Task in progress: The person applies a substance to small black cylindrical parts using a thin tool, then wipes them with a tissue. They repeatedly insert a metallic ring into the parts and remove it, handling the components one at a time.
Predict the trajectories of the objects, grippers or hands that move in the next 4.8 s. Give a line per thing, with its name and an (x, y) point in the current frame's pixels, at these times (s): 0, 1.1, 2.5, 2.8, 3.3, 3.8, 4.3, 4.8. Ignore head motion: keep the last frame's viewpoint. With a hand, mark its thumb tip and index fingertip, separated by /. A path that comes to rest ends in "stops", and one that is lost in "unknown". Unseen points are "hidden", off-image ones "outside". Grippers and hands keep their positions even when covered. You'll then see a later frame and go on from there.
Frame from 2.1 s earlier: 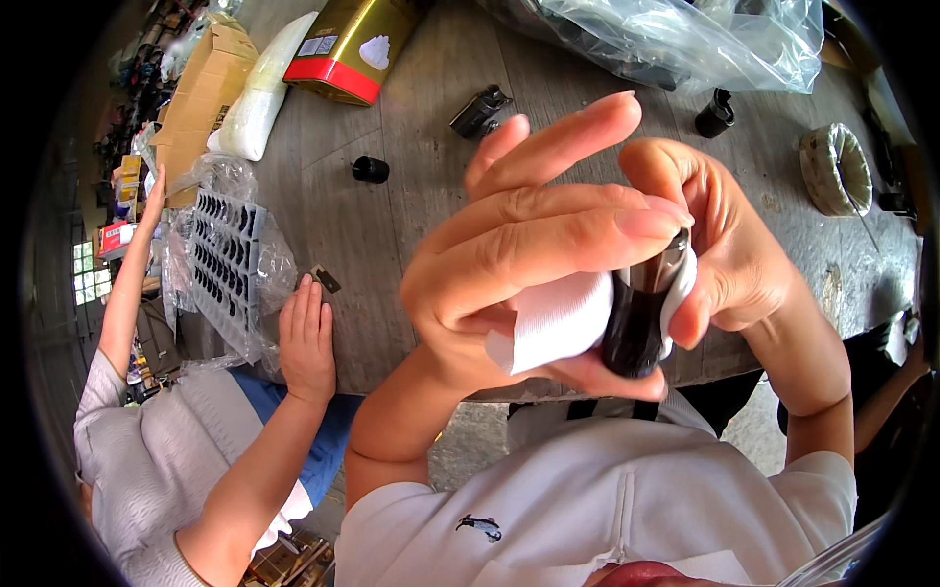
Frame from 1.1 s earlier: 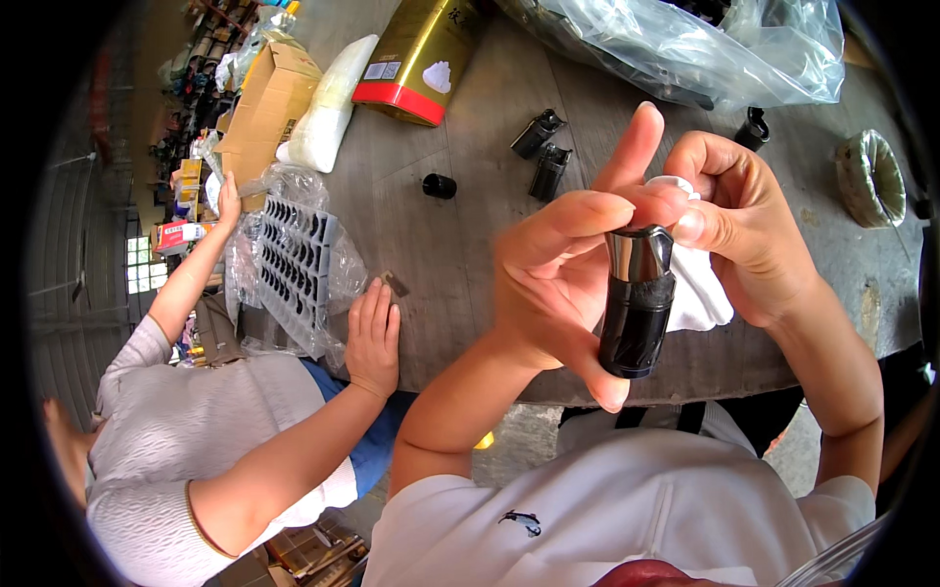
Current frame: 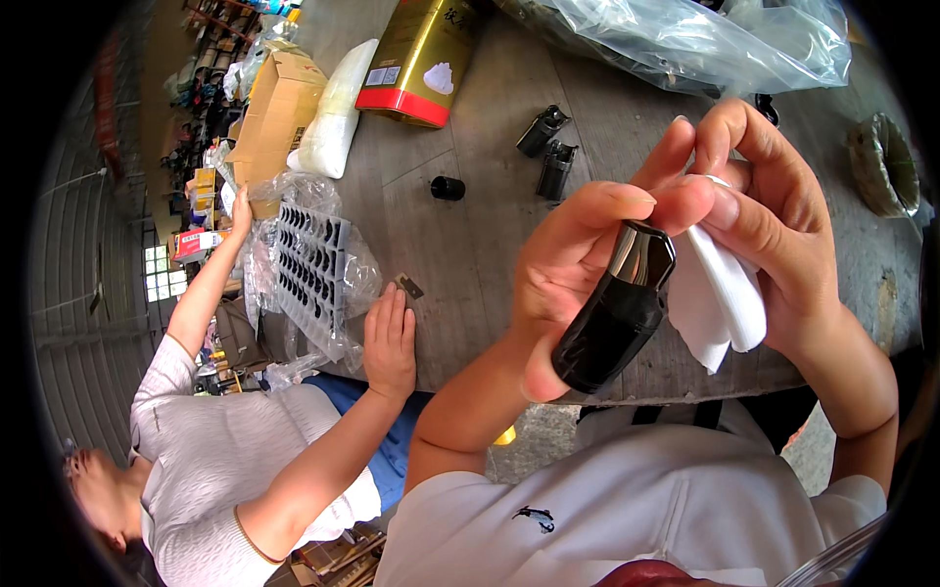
black cylinder assembly with metal hood: (615, 308) (554, 184) (654, 130) stops
white tissue: (717, 286) (735, 205) hidden hidden (652, 266) (647, 272) (671, 258) (671, 258)
black cylindrical part with metal hood: (555, 170) (555, 170) (555, 170) (555, 170) (555, 170) (522, 191) (766, 253) (795, 257)
thin metal applicator tool: (911, 221) (911, 221) (911, 221) (911, 221) (911, 221) (911, 221) (911, 221) (910, 191)
left hand: (482, 425)/(643, 179) (619, 250)/(494, 129) (639, 160)/(643, 132) (610, 142)/(624, 117) (550, 170)/(528, 156) (575, 178)/(556, 173) (592, 190)/(582, 159) (621, 203)/(606, 180)
right hand: (704, 176)/(702, 155) (733, 106)/(722, 108) (632, 300)/(615, 276) (640, 276)/(634, 262) (645, 290)/(648, 266) (642, 322)/(660, 289) unknown

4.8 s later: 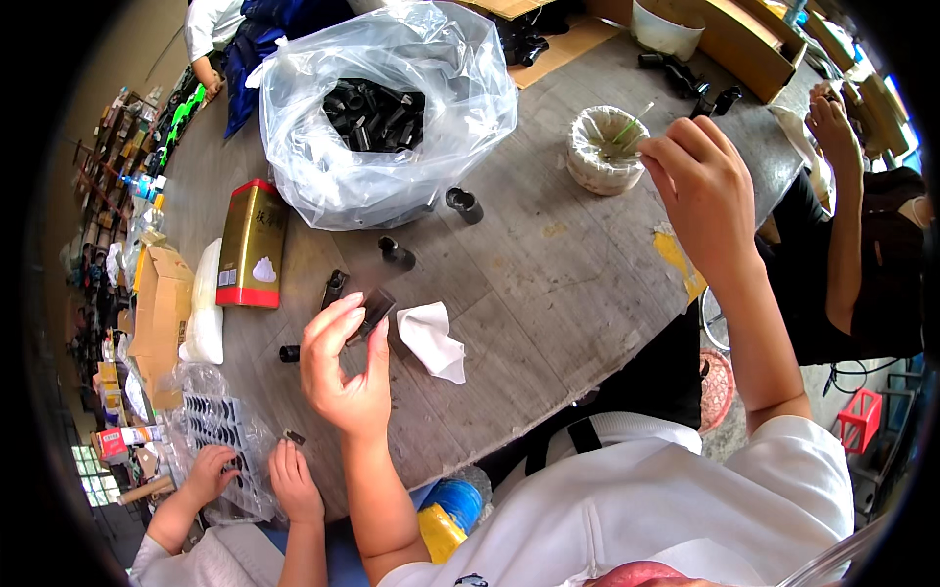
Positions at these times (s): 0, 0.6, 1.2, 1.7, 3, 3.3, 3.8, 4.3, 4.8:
black cylindrical part with metal hood: (372, 313) (386, 315) (400, 315) (381, 315) (459, 285) (460, 289) (463, 312) (465, 309) (465, 296)
thin metal applicator tool: (629, 148) (634, 143) (630, 149) (642, 133) (514, 272) (526, 267) (530, 272) (537, 283) (540, 285)
left hand: (384, 321)/(357, 312) (392, 328)/(373, 316) (404, 327)/(386, 315) (397, 325)/(358, 305) (423, 298)/(474, 279) (416, 302)/(478, 280) (413, 305)/(489, 298) (413, 309)/(483, 300) (460, 326)/(460, 290)
right hand: (656, 163)/(663, 163) (658, 154)/(664, 154) (651, 148)/(668, 161) (665, 145)/(664, 156) (560, 269)/(563, 258) (565, 270)/(576, 258) (564, 276)/(576, 266) (570, 284)/(590, 268) (573, 291)/(590, 274)

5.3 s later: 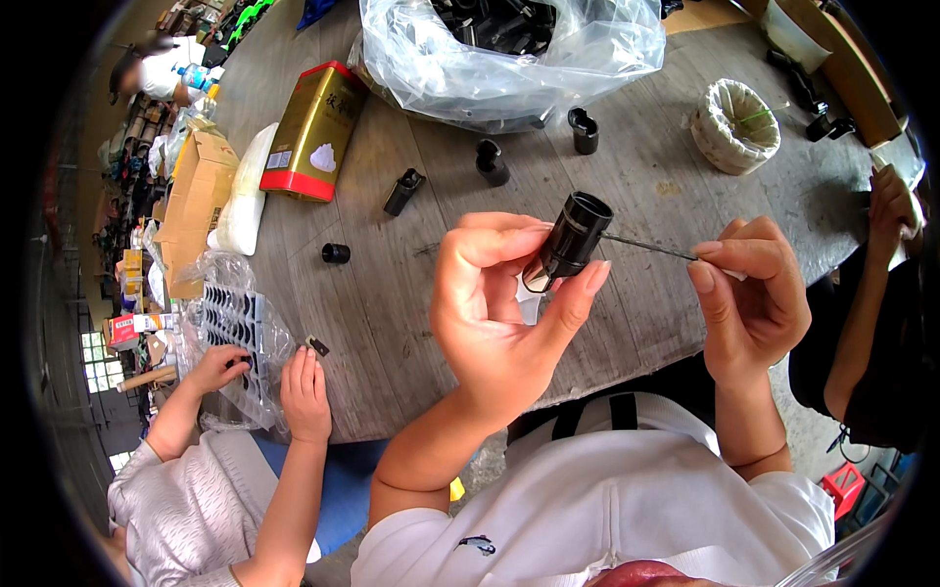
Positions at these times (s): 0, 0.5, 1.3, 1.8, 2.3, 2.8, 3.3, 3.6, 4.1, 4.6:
black cylindrical part with metal hood: (570, 241) (572, 246) (577, 245) (585, 242) (590, 232) (592, 229) (598, 240) (600, 239) (596, 229) (502, 183)
thin metal applicator tool: (651, 247) (662, 246) (645, 244) (643, 248) (651, 248) (667, 256) (655, 246) (639, 258) (707, 210) (745, 136)
left hand: (598, 280)/(537, 241) (594, 276)/(536, 248) (599, 285)/(539, 244) (604, 283)/(553, 238) (563, 250)/(583, 236) (548, 230)/(579, 240) (595, 275)/(578, 233) (588, 268)/(581, 235) (577, 252)/(576, 232) (460, 230)/(476, 187)
right hand: (685, 264)/(707, 255) (688, 273)/(704, 266) (678, 259)/(684, 267) (681, 242)/(676, 278) (694, 233)/(695, 288) (696, 267)/(713, 272) (677, 256)/(690, 277) (670, 258)/(678, 286) (739, 224)/(743, 244) (766, 141)/(783, 151)

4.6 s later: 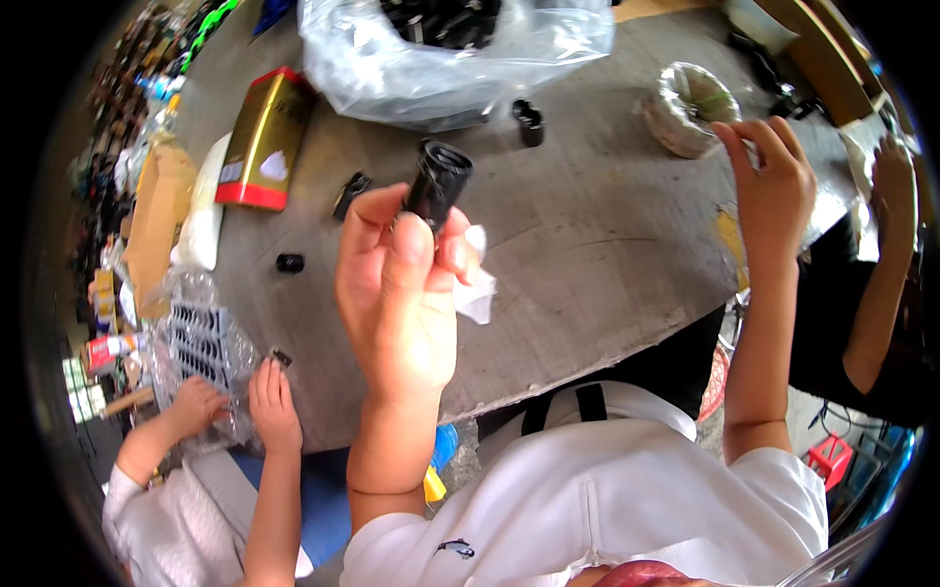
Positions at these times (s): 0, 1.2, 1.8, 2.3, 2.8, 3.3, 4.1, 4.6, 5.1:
black cylindrical part with metal hood: (435, 185) (169, 287) (309, 227) (375, 238) (380, 239) (382, 253) (381, 241) (376, 223) (396, 241)
short black cylindrical cap: (289, 263) (263, 289) (261, 211) (274, 234) (292, 238) (319, 234) (248, 248) (245, 249) (288, 252)
thin metal applicator tool: (702, 120) hidden hidden hidden hidden (542, 133) stops
left hand: (390, 237)/(411, 191) (147, 299)/(162, 271) (313, 261)/(293, 202) (387, 268)/(353, 209) (397, 273)/(369, 212) (408, 284)/(364, 226) (398, 281)/(339, 209) (348, 265)/(364, 249) (359, 267)/(383, 265)
right hand: (725, 125)/(743, 134) (313, 251)/(295, 254) (415, 168)/(400, 93) (461, 262)/(443, 180) (448, 265)/(451, 173) (447, 289)/(480, 187) (455, 291)/(440, 168) (457, 266)/(408, 179) (457, 284)/(434, 207)

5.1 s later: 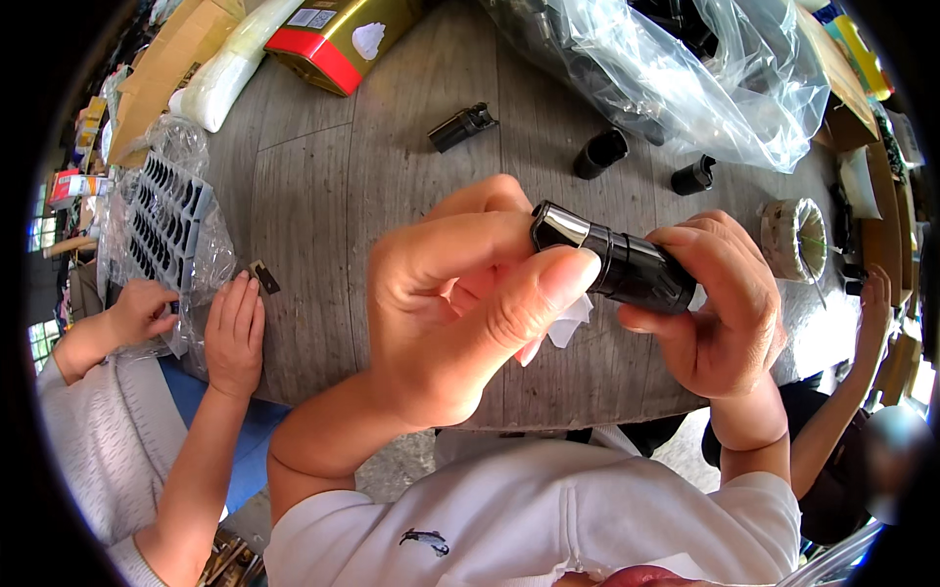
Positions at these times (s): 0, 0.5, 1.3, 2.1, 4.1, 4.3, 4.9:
black cylindrical part with metal hood: (585, 245) (622, 222) (647, 300) (650, 282) (668, 301) (678, 310) (676, 302)
short black cylindrical cap: (660, 280) (633, 313) (633, 363) (635, 347) (610, 279) (619, 290) (617, 300)
left hand: (553, 269)/(558, 269) (660, 381)/(590, 123) (627, 386)/(666, 227) (640, 384)/(663, 221) (581, 245)/(607, 247) (599, 277)/(608, 251) (588, 279)/(586, 277)
right hand: (603, 318)/(655, 238) (623, 328)/(670, 321) (589, 443)/(646, 166) (587, 431)/(660, 180) (628, 367)/(675, 259) (630, 384)/(675, 267) (632, 389)/(679, 259)

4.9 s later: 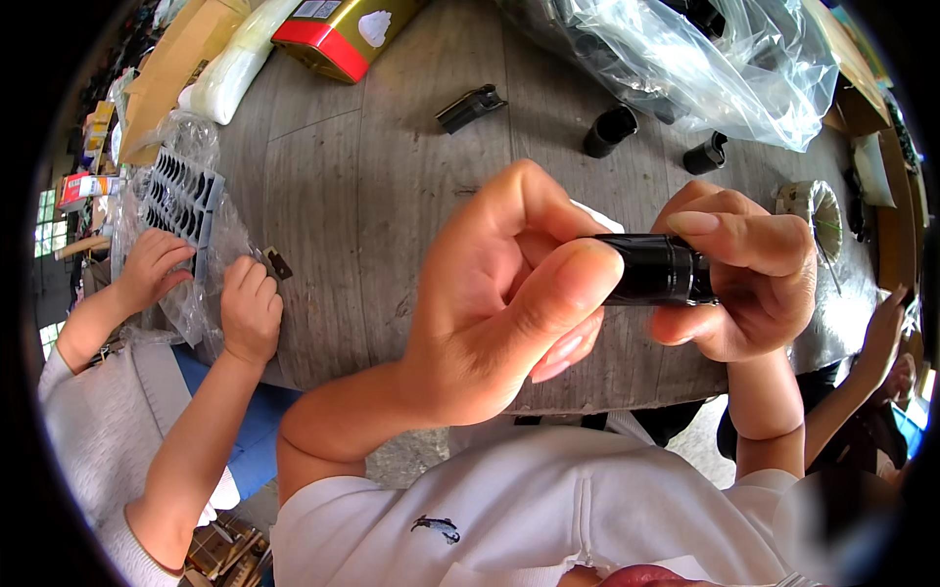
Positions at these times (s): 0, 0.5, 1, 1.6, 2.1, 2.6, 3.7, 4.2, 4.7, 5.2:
black cylindrical part with metal hood: (684, 270) (699, 260) (686, 316) (661, 240) (695, 252) (676, 301) (650, 139) stops
short black cylindrical cap: (624, 269) (642, 253) (630, 331) (629, 264) (669, 326) (643, 371) (636, 158) stops
black cylindrical part with metal hood: (472, 109) (472, 109) (472, 109) (472, 109) (472, 109) (472, 109) (472, 109) (564, 113) (762, 302) (739, 293)
left hand: (589, 241)/(593, 249) (627, 249)/(645, 218) (637, 392)/(633, 347) (617, 291)/(587, 258) (665, 327)/(669, 395) (663, 391)/(665, 436) (487, 142)/(494, 86) (497, 130)/(503, 86) (599, 281)/(581, 190) (603, 286)/(593, 217)
right hand: (643, 366)/(687, 227) (645, 359)/(701, 258) (670, 432)/(673, 307) (625, 265)/(650, 245) (827, 210)/(698, 180) (735, 398)/(676, 237) (662, 249)/(669, 234) (562, 360)/(567, 346) (819, 340)/(844, 338) (828, 277)/(842, 273)

